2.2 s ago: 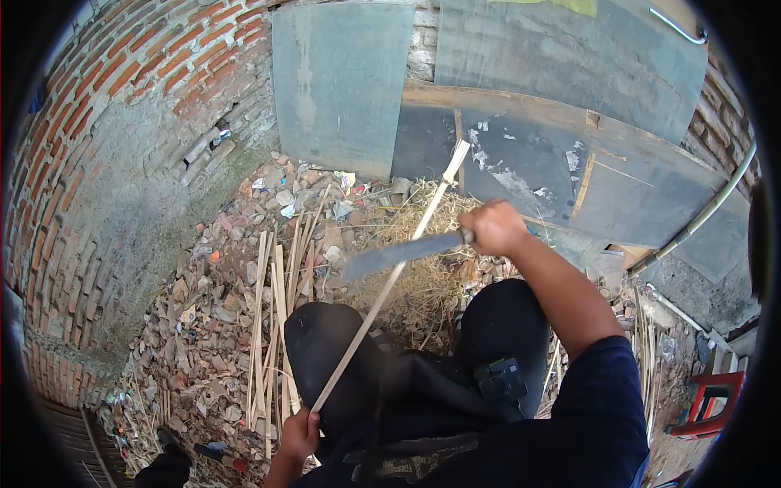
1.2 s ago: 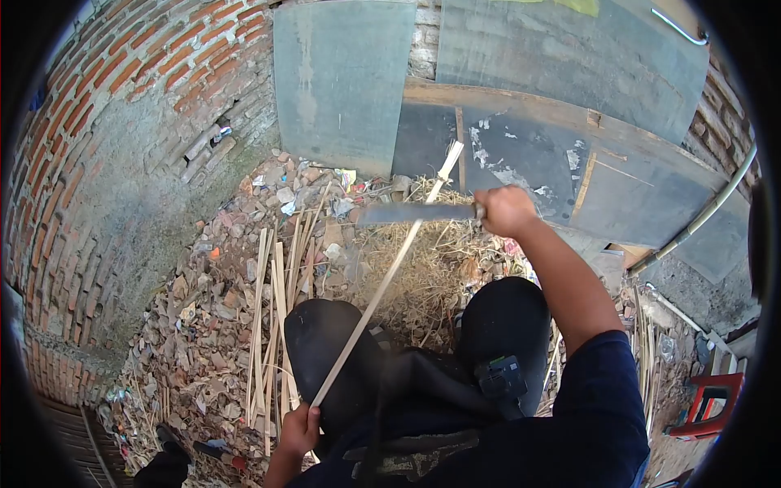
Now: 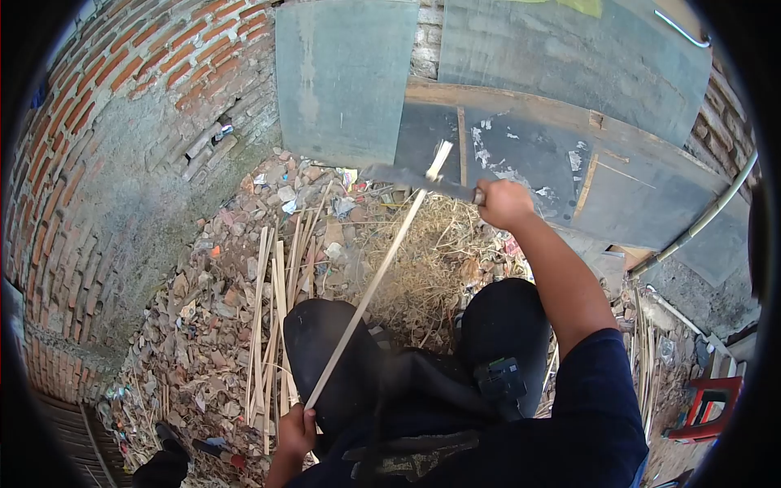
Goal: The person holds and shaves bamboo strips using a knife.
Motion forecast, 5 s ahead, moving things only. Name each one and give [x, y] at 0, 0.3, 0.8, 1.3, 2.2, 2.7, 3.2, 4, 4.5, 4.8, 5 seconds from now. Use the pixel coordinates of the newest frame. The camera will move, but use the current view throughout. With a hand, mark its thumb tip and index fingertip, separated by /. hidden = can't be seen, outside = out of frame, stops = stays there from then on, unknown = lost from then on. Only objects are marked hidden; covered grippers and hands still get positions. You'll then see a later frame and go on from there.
long pale bamboo strip: [379, 276] [382, 272] [383, 267] [367, 260] [364, 262] [357, 279] [355, 271] [365, 283] stops
machete knife with wooden handle: [433, 184] [436, 174] [409, 233] [426, 170] [413, 172] [415, 190] [409, 181] [412, 198] [412, 189] [377, 259] [418, 194]
right hand: [481, 214]/[479, 206] [457, 228]/[470, 227] [464, 217]/[462, 209] [463, 217]/[467, 209] [436, 219]/[448, 211] [466, 208]/[463, 198] [444, 220]/[449, 207] [460, 214]/[459, 207] [443, 227]/[451, 220] [438, 244]/[430, 237] [467, 208]/[464, 199]

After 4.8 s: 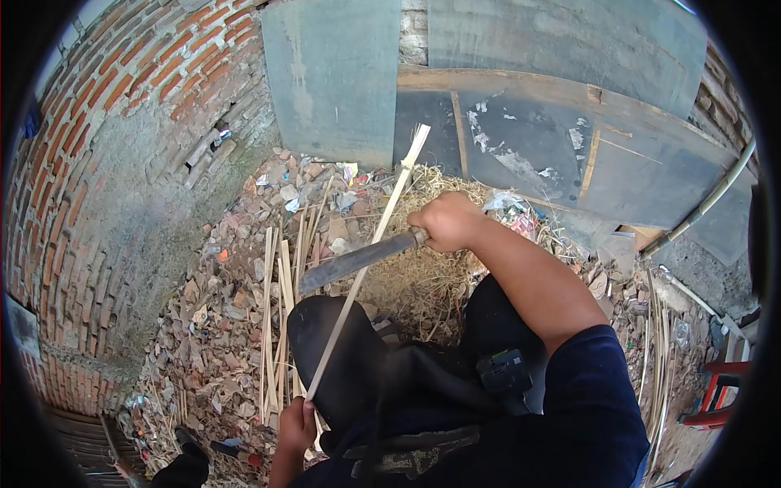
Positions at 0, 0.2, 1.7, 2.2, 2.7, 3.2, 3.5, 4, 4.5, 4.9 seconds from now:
long pale bamboo strip: [364, 268] [366, 274] [367, 260] [371, 268] [369, 258] stops
machete knife with wooden handle: [372, 254] [412, 184] [407, 178] [421, 177] [385, 217] [415, 160] [384, 227] [415, 163] [403, 185] [417, 176]
right hand: [434, 235]/[426, 228] [464, 195]/[460, 186] [448, 213]/[447, 199] [463, 196]/[465, 187] [449, 225]/[441, 212] [465, 195]/[463, 185] [450, 216]/[442, 205] [467, 193]/[464, 176] [456, 208]/[453, 196] [468, 196]/[465, 188]

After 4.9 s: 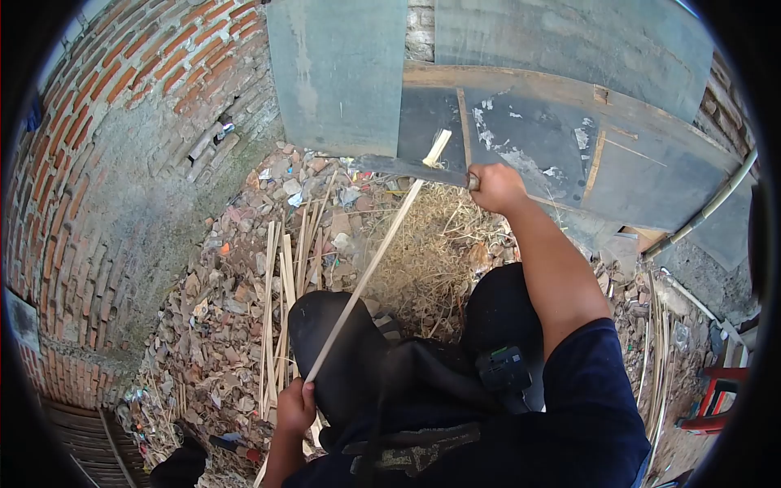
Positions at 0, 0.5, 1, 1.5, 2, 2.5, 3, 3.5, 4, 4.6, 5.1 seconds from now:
machete knife with wooden handle: [422, 172] [402, 200] [423, 167] [384, 226] [413, 169] [415, 185] [408, 189] [373, 253] [411, 183] [411, 188] [384, 235]
right hand: [474, 193]/[470, 185] [456, 219]/[456, 207] [467, 199]/[468, 190] [448, 218]/[445, 209] [462, 199]/[464, 185] [466, 209]/[465, 199] [462, 205]/[460, 195] [442, 237]/[436, 231] [461, 216]/[459, 208] [465, 206]/[464, 198] [449, 234]/[442, 225]

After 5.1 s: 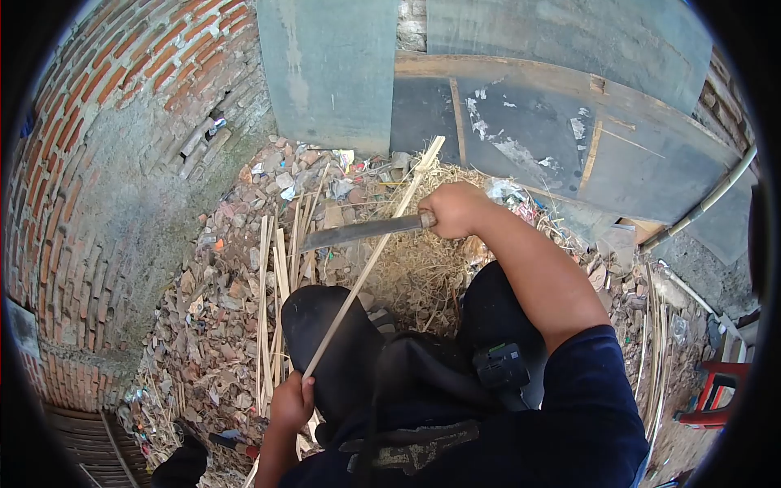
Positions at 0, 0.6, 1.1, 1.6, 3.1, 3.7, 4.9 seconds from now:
long pale bamboo strip: [372, 260] [349, 250] [347, 250] [356, 254] [353, 254] [362, 251] [344, 250]
machete knife with wooden handle: [375, 228] [491, 150] [423, 134] [373, 191] [371, 195] [368, 220] [361, 225]
left hand: [311, 379]/[302, 385] [309, 388]/[303, 397] [310, 388]/[304, 395] [305, 382]/[304, 395] [306, 381]/[305, 392] [307, 377]/[307, 389] [305, 387]/[311, 403]
right hand: [442, 226]/[434, 217] [504, 188]/[509, 182] [472, 182]/[470, 168] [435, 205]/[427, 195] [433, 202]/[425, 192] [430, 222]/[422, 214] [434, 222]/[422, 211]

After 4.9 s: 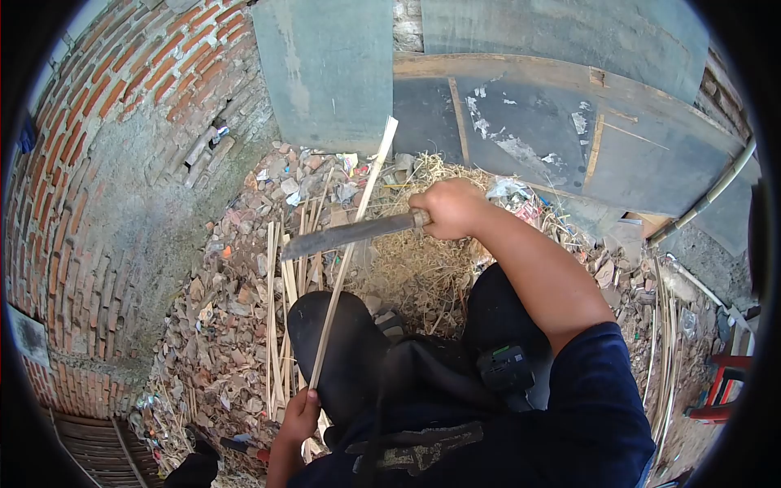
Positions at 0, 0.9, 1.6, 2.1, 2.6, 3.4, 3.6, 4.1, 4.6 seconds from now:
long pale bamboo strip: [348, 255] [355, 267] [354, 261] [364, 264] [361, 264] [367, 267] [357, 266] stops
machete knife with wooden handle: [362, 231] [387, 182] [369, 233] [393, 179] [357, 252] [365, 251] [443, 148] [423, 119] [366, 223]
right hand: [435, 225]/[422, 214] [442, 202]/[435, 193] [435, 227]/[425, 219] [451, 201]/[443, 191] [427, 234]/[417, 228] [431, 225]/[419, 218] [477, 180]/[478, 169] [458, 173]/[460, 160] [434, 218]/[427, 207]

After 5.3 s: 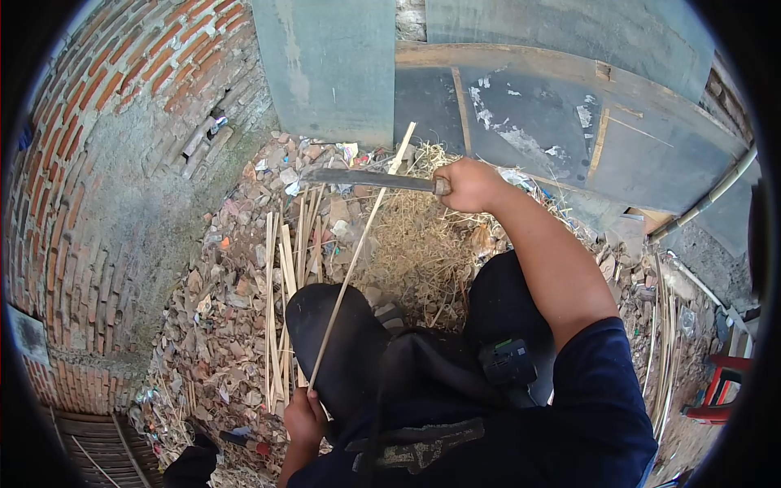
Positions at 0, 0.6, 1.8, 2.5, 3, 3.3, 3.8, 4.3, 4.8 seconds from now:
long pale bamboo strip: [355, 257] [357, 254] [361, 253] [364, 256] [360, 263] [362, 258] [365, 261] [364, 256] [371, 255]
machete knife with wooden handle: [383, 181] [376, 193] [390, 178] [399, 168] [403, 161] [405, 154] [417, 144] [402, 161] [472, 121]
right hand: [451, 200]/[441, 188] [446, 207]/[434, 196] [450, 203]/[443, 194] [456, 200]/[445, 190] [458, 178]/[453, 172] [463, 181]/[457, 171] [469, 173]/[463, 162] [463, 183]/[456, 173] [494, 165]/[496, 159]

